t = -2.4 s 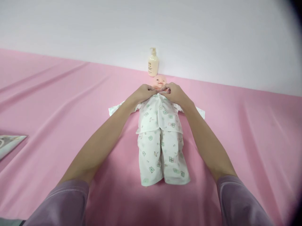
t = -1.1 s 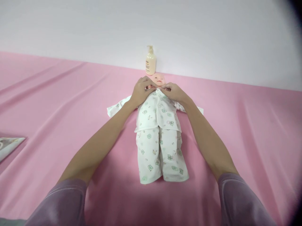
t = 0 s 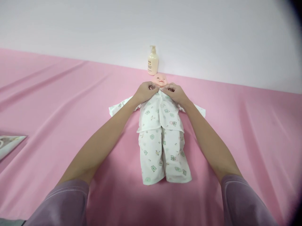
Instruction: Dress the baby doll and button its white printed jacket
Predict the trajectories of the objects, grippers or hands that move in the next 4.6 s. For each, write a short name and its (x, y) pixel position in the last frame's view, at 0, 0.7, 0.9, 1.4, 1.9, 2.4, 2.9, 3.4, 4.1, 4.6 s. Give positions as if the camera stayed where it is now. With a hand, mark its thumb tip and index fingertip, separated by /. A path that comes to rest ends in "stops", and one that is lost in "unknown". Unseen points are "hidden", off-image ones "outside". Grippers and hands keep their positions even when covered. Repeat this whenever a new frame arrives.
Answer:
left hand: (159, 88)/(156, 90) (160, 90)/(158, 89) (160, 90)/(158, 91) (161, 92)/(160, 92) (162, 93)/(161, 93) (161, 92)/(160, 92) (160, 89)/(158, 90) (158, 89)/(155, 87) (156, 99)/(156, 97) (152, 126)/(151, 110)
right hand: (160, 90)/(161, 91) (161, 89)/(161, 91) (161, 88)/(161, 90) (161, 91)/(161, 90) (160, 92)/(161, 91) (160, 91)/(164, 89) (161, 88)/(166, 88) (161, 95)/(166, 96) (162, 97)/(168, 96) (168, 132)/(172, 125)

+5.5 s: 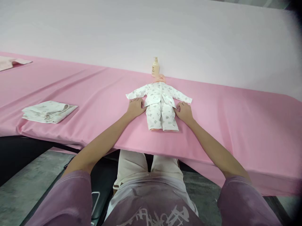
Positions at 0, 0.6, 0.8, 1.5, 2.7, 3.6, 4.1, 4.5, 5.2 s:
left hand: (147, 107)/(143, 107) (146, 108)/(140, 107) (143, 108)/(138, 109) (153, 131)/(150, 129) (167, 129)/(165, 128) (164, 130)/(163, 128) (135, 95)/(132, 91) (131, 95)/(131, 94) (123, 94)/(121, 93)
right hand: (174, 109)/(178, 110) (176, 109)/(180, 109) (171, 111)/(174, 110) (163, 128)/(164, 128) (176, 131)/(182, 130) (178, 123)/(185, 129) (185, 98)/(185, 94) (189, 99)/(187, 98) (193, 99)/(197, 99)

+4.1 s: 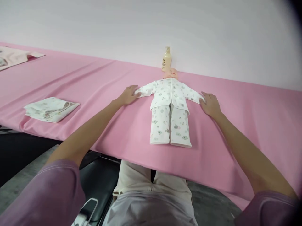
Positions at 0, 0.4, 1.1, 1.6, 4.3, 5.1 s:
left hand: (141, 93)/(139, 87) (136, 93)/(137, 92) (128, 91)/(127, 90) (126, 89)/(127, 90) (151, 94)/(152, 84) (153, 93)/(149, 87)
right hand: (201, 99)/(201, 94) (207, 100)/(203, 99) (211, 100)/(216, 100) (211, 102)/(212, 98) unknown

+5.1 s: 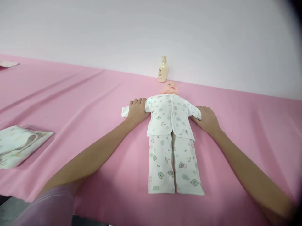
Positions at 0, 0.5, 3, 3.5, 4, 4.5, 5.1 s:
baby doll in white printed jacket and pants: (172, 129) (185, 143) outside outside outside outside outside
left hand: (150, 110)/(146, 103) (151, 116)/(147, 108) outside outside outside outside outside
right hand: (190, 115)/(193, 111) (213, 114)/(215, 116) outside outside outside outside outside

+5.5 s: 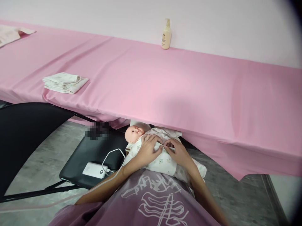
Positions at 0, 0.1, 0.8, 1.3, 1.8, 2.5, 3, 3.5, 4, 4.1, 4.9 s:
left hand: (161, 147)/(162, 145) (162, 147)/(162, 145) (162, 143)/(163, 143) (153, 139)/(153, 139) (153, 138)/(152, 139) (155, 137)/(154, 140) (153, 142)/(154, 141) (154, 142)/(154, 141) (150, 140)/(152, 137) (147, 139)/(150, 136) (143, 135)/(144, 134)
right hand: (165, 146)/(165, 147) (165, 146)/(165, 147) (167, 143)/(167, 143) (165, 143)/(164, 141) (154, 139)/(155, 140) (157, 139)/(157, 140) (157, 141)/(157, 142) (156, 142)/(157, 142) (157, 139)/(157, 140) (158, 137)/(158, 138) (148, 135)/(147, 135)

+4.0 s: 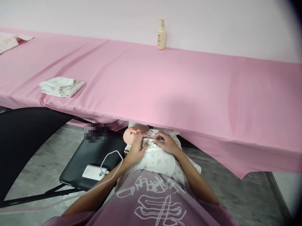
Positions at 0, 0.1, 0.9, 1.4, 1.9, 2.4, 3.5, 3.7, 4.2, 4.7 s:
left hand: (147, 141)/(149, 138) (144, 139)/(148, 137) (141, 136)/(141, 135) (140, 135)/(142, 136) (140, 134)/(142, 135) (141, 135)/(142, 136) (142, 136)/(142, 136) (143, 137)/(143, 137) (144, 140)/(144, 139) (142, 137)/(143, 134)
right hand: (154, 140)/(155, 140) (155, 138)/(156, 139) (145, 136)/(145, 136) (146, 136)/(145, 137) (145, 136)/(145, 136) (146, 136)/(145, 137) (146, 136)/(147, 136) stops

